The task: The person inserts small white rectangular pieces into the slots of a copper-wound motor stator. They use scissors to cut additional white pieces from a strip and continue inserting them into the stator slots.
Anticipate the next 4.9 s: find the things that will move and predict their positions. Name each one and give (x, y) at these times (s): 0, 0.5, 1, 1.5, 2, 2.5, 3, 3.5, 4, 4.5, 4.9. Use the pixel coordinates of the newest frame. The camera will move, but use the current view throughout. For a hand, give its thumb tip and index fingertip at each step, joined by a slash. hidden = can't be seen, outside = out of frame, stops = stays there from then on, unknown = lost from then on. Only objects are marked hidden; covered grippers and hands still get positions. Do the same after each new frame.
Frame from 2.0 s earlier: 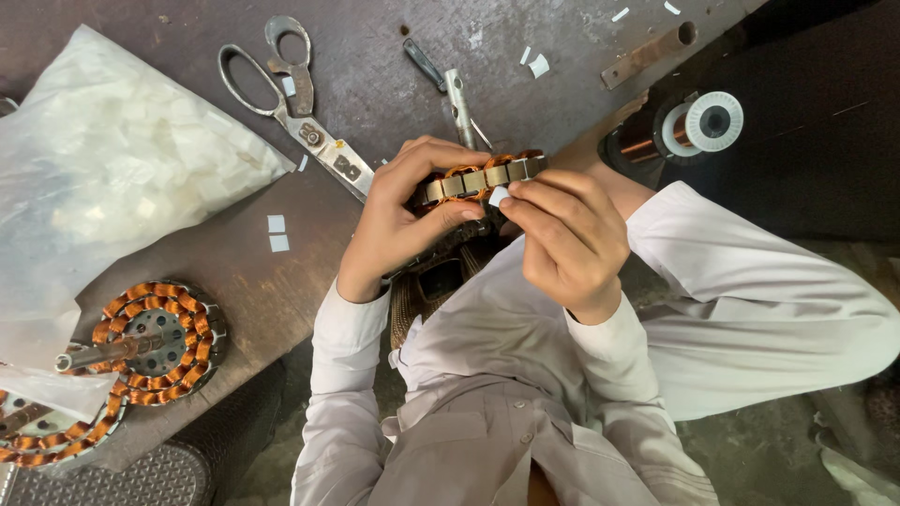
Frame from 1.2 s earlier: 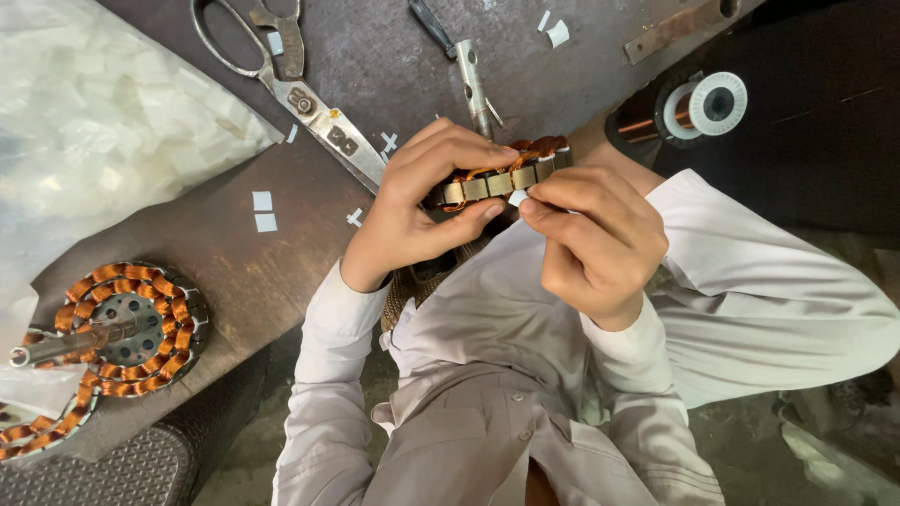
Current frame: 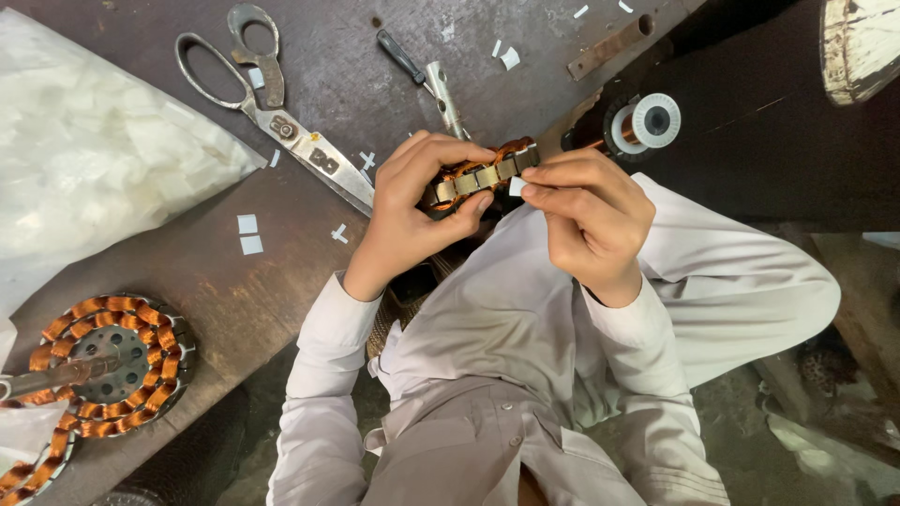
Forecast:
copper-wound motor stator: (478, 176) (480, 176) (482, 172) (490, 175) (491, 162) (480, 188) (478, 167) (497, 123) (503, 125) (469, 99) (478, 105)
left hand: (488, 199)/(482, 157) (490, 195)/(485, 155) (495, 194)/(491, 150) (494, 201)/(503, 147) (498, 200)/(502, 150) (524, 211)/(502, 175) (517, 176)/(499, 154) (487, 147)/(452, 97) (485, 148)/(482, 152) (456, 141)/(433, 133) (461, 161)/(453, 142)
right hand: (540, 182)/(536, 188) (534, 187)/(533, 195) (532, 195)/(518, 187) (505, 185)/(512, 175) (515, 212)/(518, 207) (501, 235)/(525, 157) (505, 202)/(521, 138) (565, 147)/(598, 100) (549, 168)/(547, 153) (488, 163)/(504, 133) (478, 122)/(495, 90)

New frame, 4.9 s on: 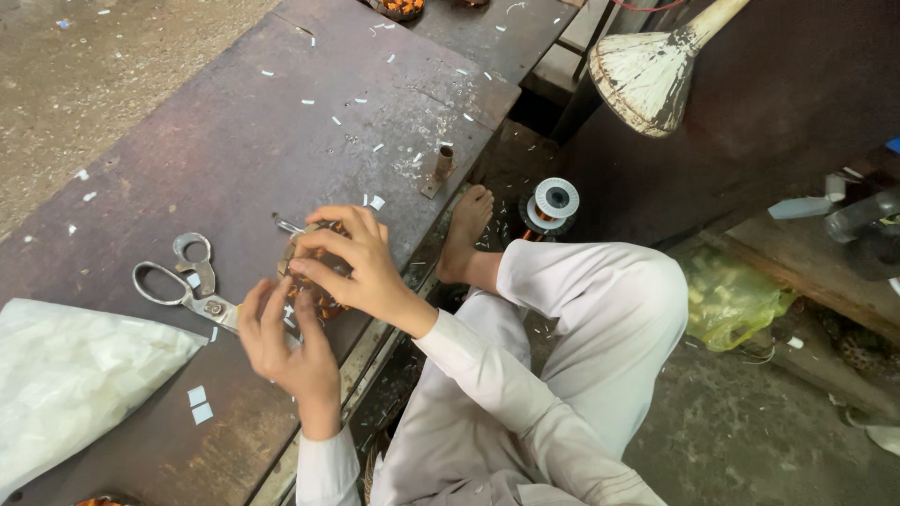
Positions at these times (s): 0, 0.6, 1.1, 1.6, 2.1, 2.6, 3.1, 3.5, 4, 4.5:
small white insulation piece: (197, 395) (192, 393) (190, 406) (232, 362) (280, 313) (333, 257) (346, 271) (341, 265) stops
left hand: (304, 298)/(287, 287) (202, 388)/(198, 384) (200, 403)/(179, 391) (267, 275)/(253, 262) (300, 285)/(259, 257) (322, 283)/(302, 260) (338, 291)/(311, 267) (350, 291)/(318, 284) (347, 292)/(328, 279) (342, 294)/(332, 279)
right hand: (298, 271)/(302, 252) (298, 267)/(290, 244) (300, 278)/(286, 256) (265, 282)/(240, 258) (303, 271)/(273, 271) (341, 254)/(331, 248) (363, 263)/(351, 264) (361, 261)/(344, 259) (365, 266)/(349, 270) (361, 270)/(345, 272)

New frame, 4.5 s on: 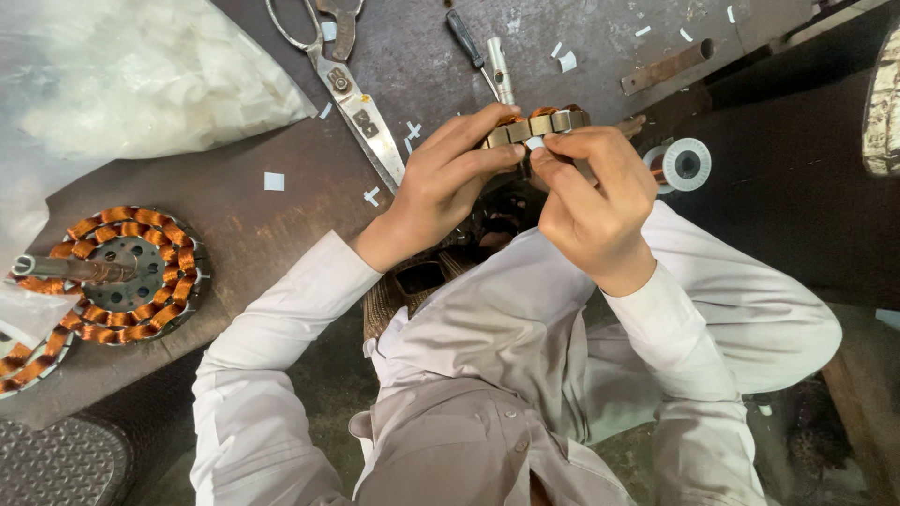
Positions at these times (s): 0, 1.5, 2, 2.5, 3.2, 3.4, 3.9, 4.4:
copper-wound motor stator: (534, 132) (542, 123) (535, 127) (494, 146) (507, 145) (500, 139) (500, 146) (503, 131)
small white insulation piece: (534, 143) (535, 141) (537, 141) (506, 153) hidden hidden hidden hidden
left hand: (500, 167)/(515, 148) (501, 168)/(517, 148) (497, 166)/(508, 148) (505, 160)/(495, 116) (502, 159)/(497, 126) (497, 157)/(487, 122) (373, 236)/(352, 209) unknown
right hand: (555, 159)/(544, 156) (532, 160)/(529, 152) (552, 164)/(534, 157) (512, 164)/(512, 101) (491, 167)/(513, 113) (489, 167)/(509, 105) (471, 148)/(508, 64) (453, 164)/(481, 89)

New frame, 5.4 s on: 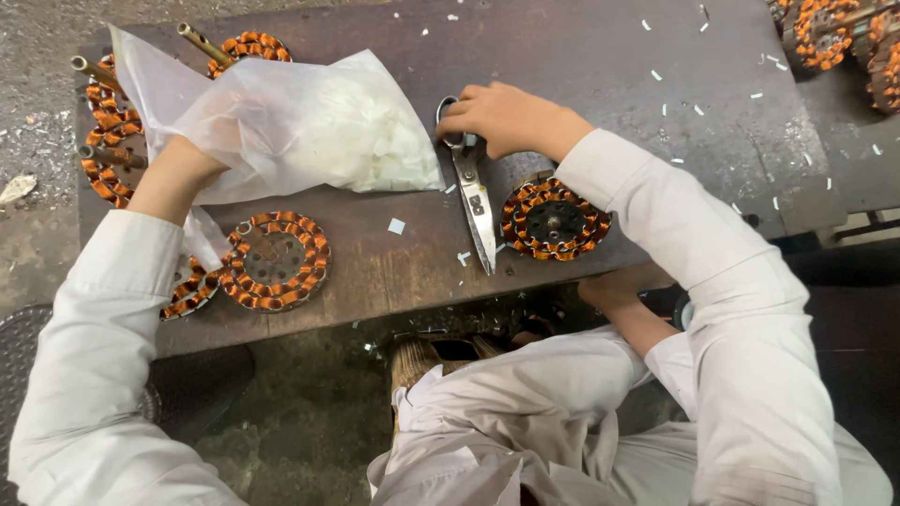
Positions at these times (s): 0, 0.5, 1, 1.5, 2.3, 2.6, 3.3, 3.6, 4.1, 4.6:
large metal scissors: (467, 171) (457, 160) hidden hidden (456, 342) (458, 317) (456, 330) (457, 333) (461, 333) (457, 318)
clear plastic bag of white pieces: (302, 129) (296, 129) (316, 153) (341, 180) stops
small white insulation piece: hidden hidden hidden hidden (449, 240) (447, 248) (457, 310) (457, 313) (448, 293) (414, 220)
left hand: (281, 131)/(272, 131) (281, 126)/(279, 121) (227, 188)/(233, 167) (179, 270)/(175, 242) (450, 249)/(462, 217) (444, 258)/(445, 241) (453, 317)/(449, 303) (451, 320)/(448, 305) (439, 294)/(445, 278) (458, 263)/(447, 245)
right hand: (492, 142)/(444, 135) (482, 121)/(474, 121) unknown

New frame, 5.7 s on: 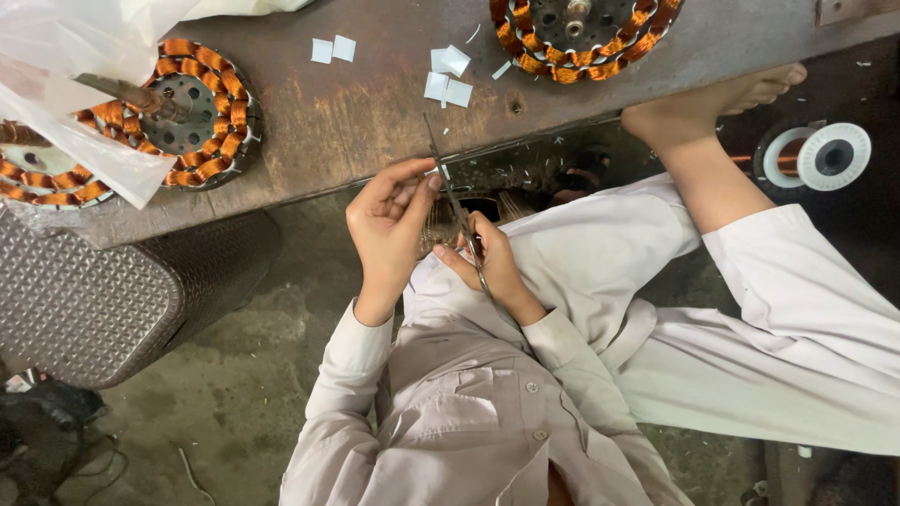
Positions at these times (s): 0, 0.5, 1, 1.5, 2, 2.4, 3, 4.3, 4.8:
large metal scissors: (456, 204) (463, 192) (455, 204) (441, 190) (430, 191) (432, 190) (436, 192) (429, 183) (454, 156)
small white insulation piece: (439, 170) (337, 74) (309, 59) stops
small white insulation piece: (457, 93) (457, 93) (483, 69) (449, 78) (404, 131) (406, 130) (406, 126) (331, 63) (317, 63)
small white insulation piece: (436, 86) (436, 86) (436, 86) (436, 86) (436, 86) (436, 86) (436, 86) (436, 86) (422, 53)
left hand: (430, 183)/(425, 161) (368, 116)/(374, 90) (440, 97)/(458, 70) (416, 78)/(409, 64) (391, 143)/(385, 120) (398, 143)/(390, 122) (396, 136)/(393, 117) (329, 83)/(331, 54) (409, 67)/(415, 41)
right hand: (438, 251)/(465, 247) (443, 240)/(470, 247) (438, 240)/(459, 245) (433, 244)/(456, 249) (429, 245)/(451, 243) (431, 239)/(464, 246) (438, 239)/(463, 248) (432, 236)/(462, 244) (440, 225)/(470, 238)

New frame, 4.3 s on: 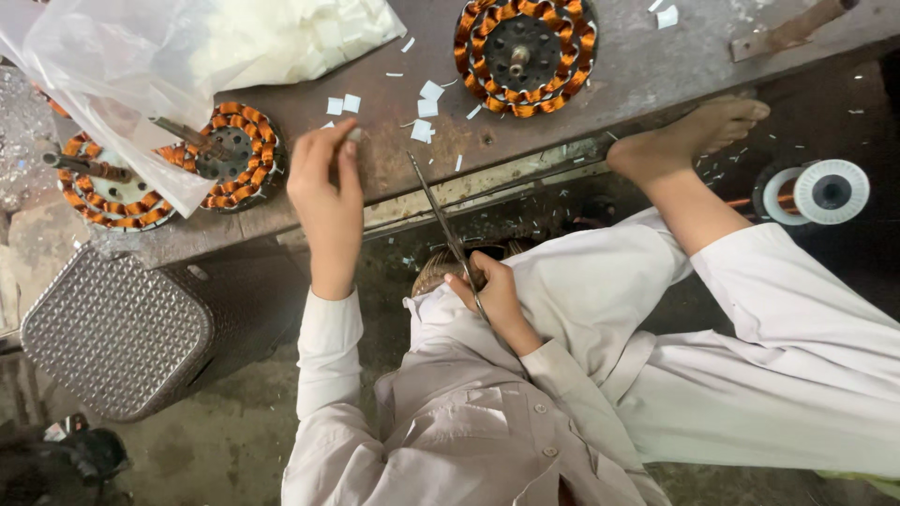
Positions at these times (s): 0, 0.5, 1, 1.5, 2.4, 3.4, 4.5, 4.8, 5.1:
large metal scissors: (446, 229) (467, 206) (458, 223) (463, 229) (462, 213) (475, 221) (469, 197) stops
small white insulation piece: (353, 135) (334, 134) stops
small white insulation piece: (420, 131) (426, 124) (437, 172) (439, 185) (333, 162) stops
small white insulation piece: (427, 107) (427, 107) (427, 107) (427, 107) (431, 95) (455, 170) hidden hidden (380, 102)
small white insulation piece: (432, 91) (432, 91) (432, 91) (432, 91) (432, 91) (432, 91) (406, 97) (410, 91) (432, 145)
left hand: (355, 150)/(357, 128) (418, 134)/(422, 115) (434, 183)/(430, 161) (434, 193)/(431, 174) (445, 83)/(427, 69) (453, 179)/(449, 163) (426, 95)/(402, 94) (427, 94)/(408, 84) (438, 148)/(431, 126)
right hand: (449, 277)/(477, 284) (456, 267)/(483, 279) (448, 276)/(476, 279) (456, 272)/(486, 282) (454, 262)/(485, 274) (456, 260)/(486, 269) (452, 253)/(477, 265) (452, 251)/(476, 262) (448, 252)/(470, 253)

